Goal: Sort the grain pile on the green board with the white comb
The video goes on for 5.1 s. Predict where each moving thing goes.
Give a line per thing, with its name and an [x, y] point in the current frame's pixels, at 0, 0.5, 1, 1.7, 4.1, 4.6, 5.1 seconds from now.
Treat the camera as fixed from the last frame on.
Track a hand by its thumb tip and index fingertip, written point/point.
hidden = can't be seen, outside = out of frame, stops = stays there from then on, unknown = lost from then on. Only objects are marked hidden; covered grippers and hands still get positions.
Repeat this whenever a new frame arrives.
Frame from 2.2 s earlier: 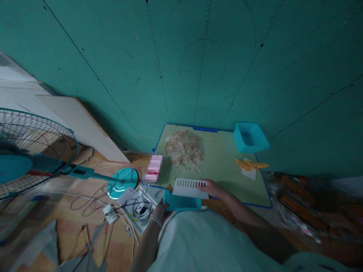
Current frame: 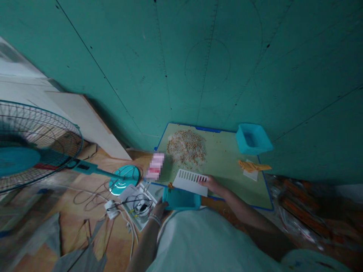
white slotted comb: [191, 182] [188, 171] [186, 174] [179, 182] [197, 175] [198, 180] [203, 163]
right hand: [197, 182]/[196, 181] [195, 172]/[193, 171] [191, 175]/[189, 174] [186, 183]/[184, 183] [209, 182]/[199, 177] [214, 187]/[203, 182] [218, 170]/[208, 164]

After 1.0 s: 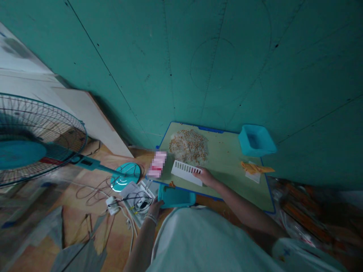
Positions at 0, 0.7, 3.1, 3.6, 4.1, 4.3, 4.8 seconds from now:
white slotted comb: [187, 173] [180, 181] [198, 175] [200, 180] [205, 163] [206, 158] [209, 154]
teal plastic tray: [177, 197] [176, 196] hidden [187, 198] stops
right hand: [193, 174]/[191, 173] [187, 182]/[185, 182] [210, 182]/[200, 177] [215, 188]/[204, 181] [220, 171]/[210, 164] [220, 165]/[212, 160] [219, 159]/[216, 156]

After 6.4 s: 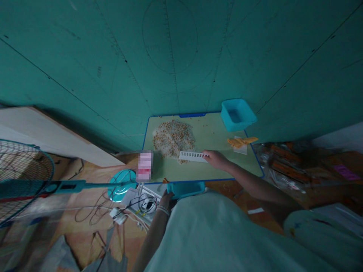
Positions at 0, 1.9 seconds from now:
white slotted comb: [193, 156] [190, 172]
right hand: [204, 156]/[200, 155] [200, 171]/[197, 171]

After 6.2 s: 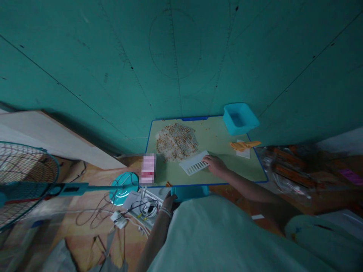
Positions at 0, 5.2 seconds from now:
right hand: [210, 165]/[201, 163] [204, 160]/[199, 159]

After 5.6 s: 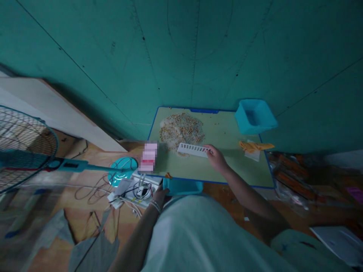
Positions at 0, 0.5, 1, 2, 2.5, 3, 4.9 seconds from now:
white slotted comb: [193, 150] [189, 155] [189, 153] [190, 154] [189, 153] [187, 155] [186, 167]
right hand: [207, 151]/[201, 148] [204, 155]/[198, 153] [204, 156]/[197, 152] [203, 153]/[197, 150] [202, 153]/[196, 149] [201, 154]/[194, 150] [200, 165]/[193, 162]

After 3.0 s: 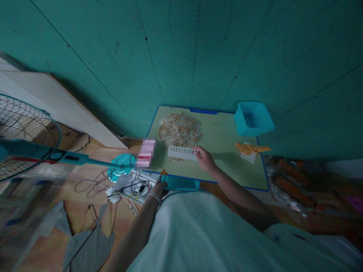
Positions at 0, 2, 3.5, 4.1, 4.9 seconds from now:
white slotted comb: [184, 153] [181, 165] [183, 167] [189, 161] [187, 162]
right hand: [197, 153]/[191, 150] [195, 164]/[188, 160] [197, 166]/[191, 162] [202, 160]/[198, 156] [201, 162]/[197, 157]

